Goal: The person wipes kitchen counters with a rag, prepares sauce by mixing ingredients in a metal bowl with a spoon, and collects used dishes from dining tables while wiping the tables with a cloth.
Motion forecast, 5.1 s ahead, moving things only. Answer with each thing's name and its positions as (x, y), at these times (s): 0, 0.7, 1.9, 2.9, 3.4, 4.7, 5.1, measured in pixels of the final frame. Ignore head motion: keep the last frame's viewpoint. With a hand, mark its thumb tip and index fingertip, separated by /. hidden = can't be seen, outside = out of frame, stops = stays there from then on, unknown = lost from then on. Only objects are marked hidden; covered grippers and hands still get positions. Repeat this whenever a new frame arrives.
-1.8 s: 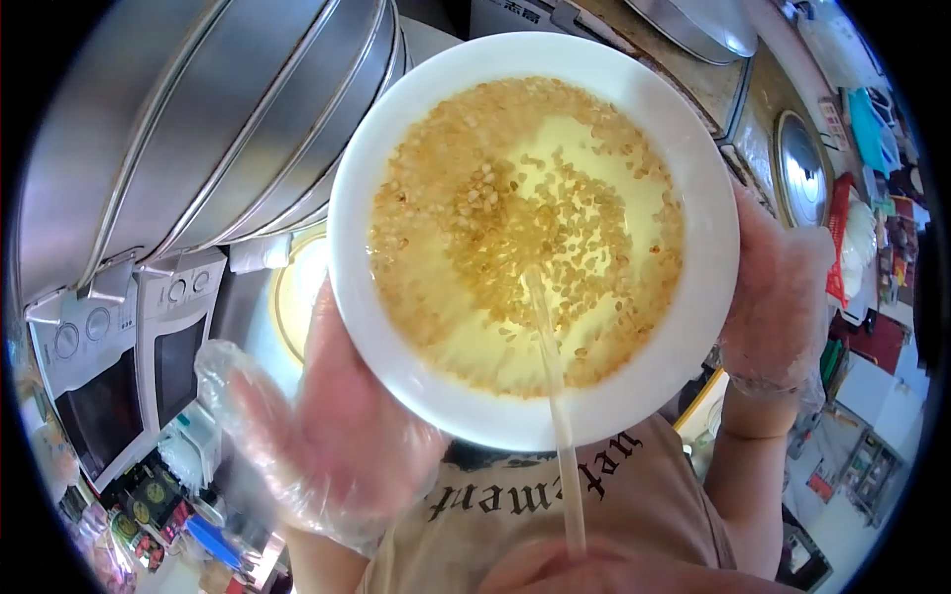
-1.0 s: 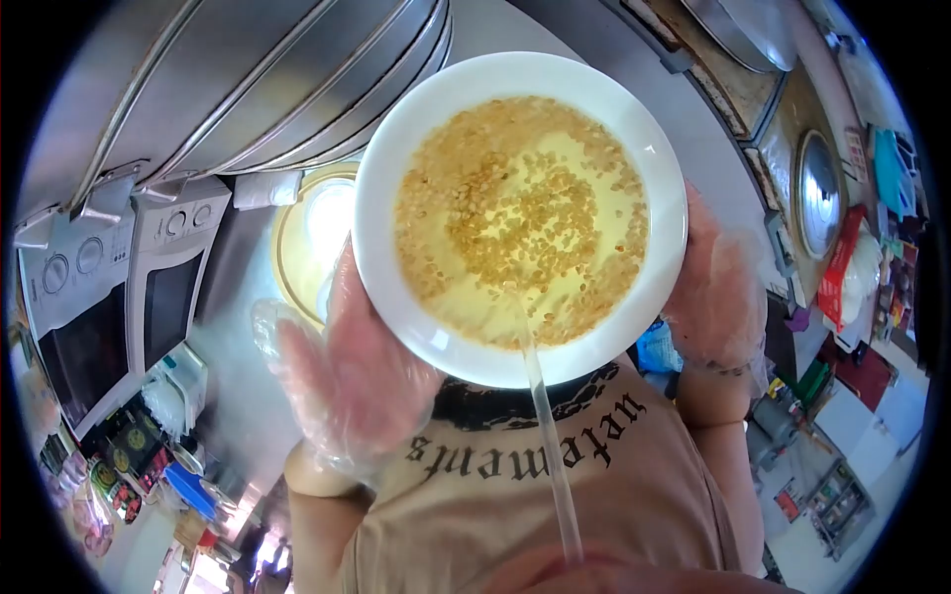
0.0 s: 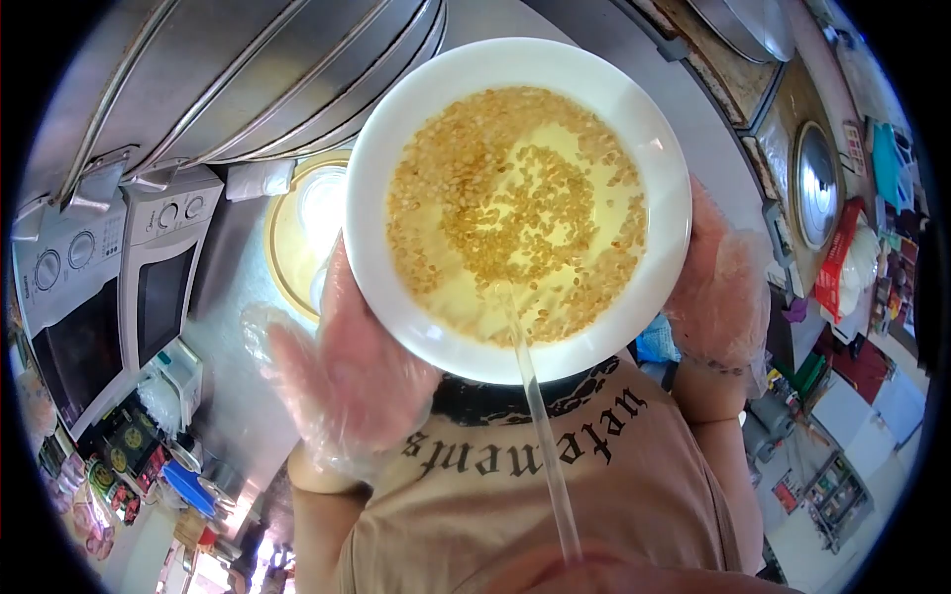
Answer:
white bowl of soup with a straw: (517, 209) (500, 211) (439, 206) (470, 115) (468, 107) stops
right hand: (752, 230)/(651, 163) (729, 223)/(643, 164) (560, 220)/(583, 142) (523, 81)/(493, 91) (527, 45)/(523, 45) (383, 586)/(384, 590) (418, 586)/(418, 589)

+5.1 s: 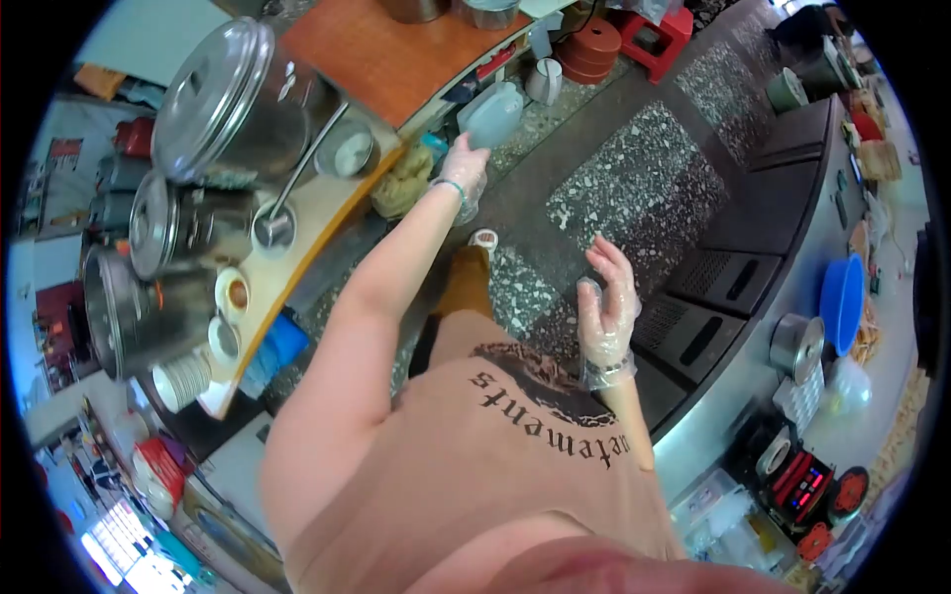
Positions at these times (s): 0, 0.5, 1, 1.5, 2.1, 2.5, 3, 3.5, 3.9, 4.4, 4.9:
dark blue striped rag: hidden hidden (596, 109) (662, 462) (577, 546) (653, 528) (598, 543) (673, 481) (654, 493) (739, 430) (747, 423)
left hand: (484, 153)/(466, 136) (477, 92)/(465, 97) (565, 141)/(583, 132) (633, 429)/(641, 428) (617, 527)/(623, 510) (614, 517)/(617, 502) (631, 520)/(633, 508) (694, 449)/(692, 441) (727, 401)/(721, 395) (729, 414)/(721, 407) (738, 415)/(734, 407)
right hand: (584, 286)/(591, 259) (549, 150)/(556, 137) (629, 188)/(630, 192) (656, 485)/(655, 476) (583, 541)/(580, 554) (654, 516)/(657, 526) (588, 539)/(601, 540) (679, 459)/(680, 475) (660, 486)/(658, 498) (732, 424)/(739, 428) (746, 413)/(749, 426)

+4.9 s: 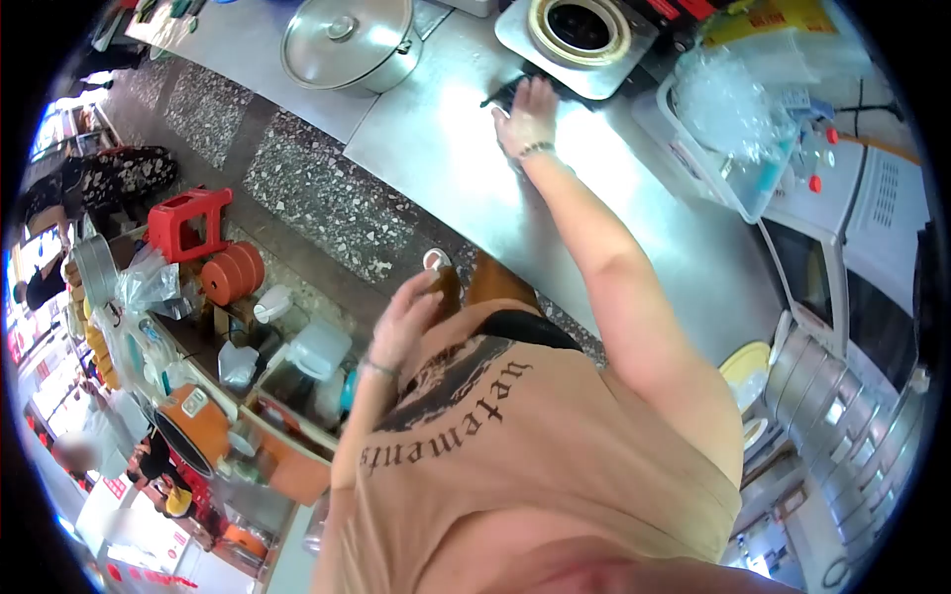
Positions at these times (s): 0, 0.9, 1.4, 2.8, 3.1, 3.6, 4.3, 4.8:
dark blue striped rag: (520, 95) (640, 273) (500, 176) (266, 459) (276, 484) (289, 483) stops
left hand: (432, 301)/(434, 277) (368, 355)/(372, 330) (297, 340)/(304, 318) (276, 469)/(281, 465) (295, 490)/(290, 492) (277, 500)/(285, 496) (273, 479)/(270, 482) (287, 487)/(286, 493)
right hand: (497, 110)/(529, 82) (623, 277)/(640, 260) (464, 192)/(480, 167) (253, 453)/(255, 450) (261, 489)/(265, 485) (289, 471)/(286, 463) (281, 469)/(276, 459) (277, 458)/(273, 447)

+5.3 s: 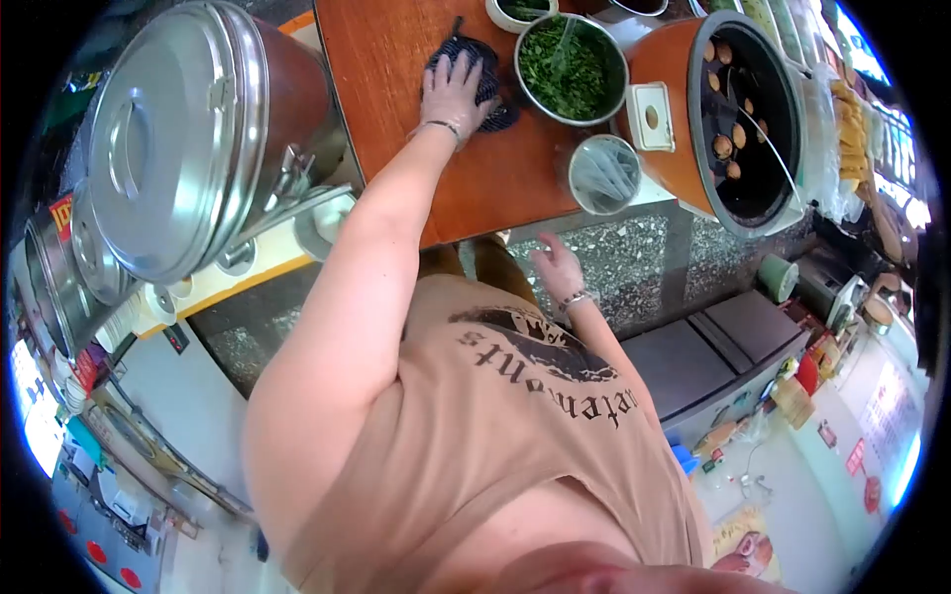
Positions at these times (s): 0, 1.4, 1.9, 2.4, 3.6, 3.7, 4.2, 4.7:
dark blue striped rag: (473, 82) (281, 456) (207, 452) (154, 419) (458, 427) (473, 411) (457, 234) hidden
left hand: (486, 101)/(472, 62) (274, 460)/(271, 450) (203, 461)/(202, 452) (145, 417)/(151, 409) (307, 352)/(311, 326) (331, 357)/(337, 329) (291, 316)/(290, 295) (380, 285)/(376, 268)
right hand: (536, 256)/(543, 239) (254, 402)/(252, 386) (170, 408)/(170, 399) (164, 409)/(166, 397) (476, 429)/(475, 420) (492, 416)/(491, 405) (487, 224)/(482, 217) (488, 196)/(474, 189)

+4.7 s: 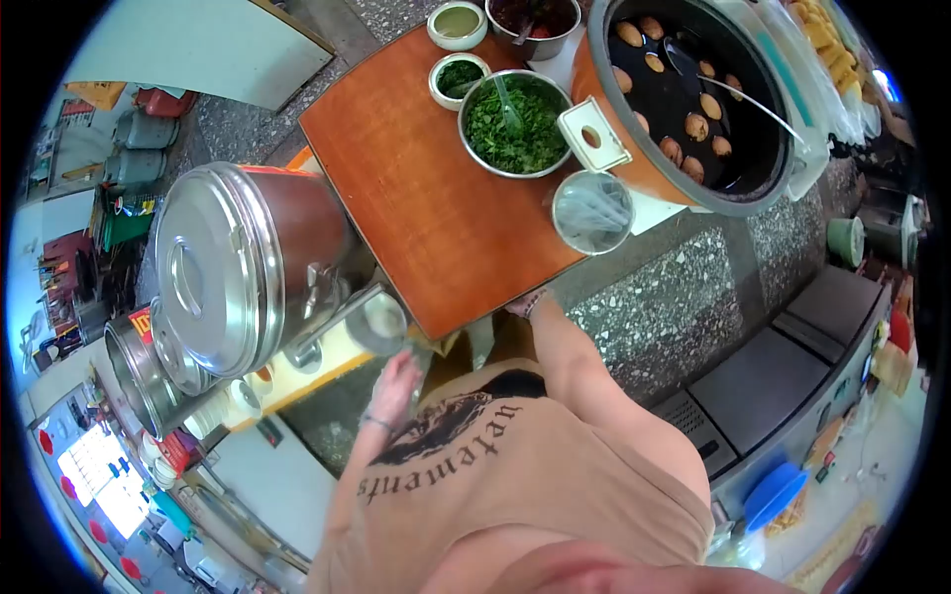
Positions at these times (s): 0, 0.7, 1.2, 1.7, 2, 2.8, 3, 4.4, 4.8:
metal bowl of dark chili sauce: (532, 19) (532, 19) (530, 17) (429, 34) (398, 205) (333, 362) (323, 395) (292, 554) (262, 546)
metal spoon: (525, 30) (525, 30) (516, 38) (399, 81) (375, 266) (288, 445) (287, 474) (282, 582) (253, 566)
left hand: (412, 366)/(411, 352) (510, 40)/(492, 31) (487, 39)/(483, 34) (381, 58)/(376, 84) (355, 225)/(362, 242) (315, 383)/(323, 381) (313, 417)/(322, 409) (296, 559)/(299, 555) (268, 553)/(272, 550)
right hand: (513, 266)/(500, 263) (565, 268)/(556, 264) (567, 291)/(560, 288) (551, 306)/(543, 292) (430, 320)/(417, 274) (336, 431)/(321, 428) (330, 450)/(314, 452) (283, 566)/(283, 566) (252, 549)/(253, 553)

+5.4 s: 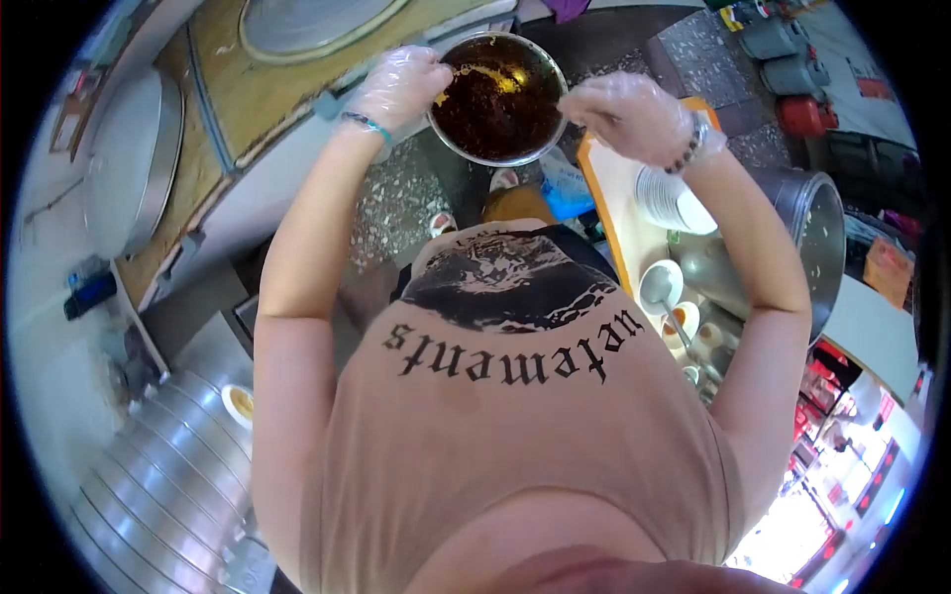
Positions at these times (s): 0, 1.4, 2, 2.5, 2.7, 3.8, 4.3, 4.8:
metal bowl of dark chili sauce: (496, 99) outside outside outside outside outside (727, 28) (727, 48)
metal spoon: (547, 131) outside outside outside outside outside (708, 8) (705, 31)
left hand: (447, 71)/(433, 74) outside outside outside outside outside (742, 38)/(738, 40) (742, 56)/(739, 58)
right hand: (579, 114)/(568, 103) outside outside outside outside outside outside outside

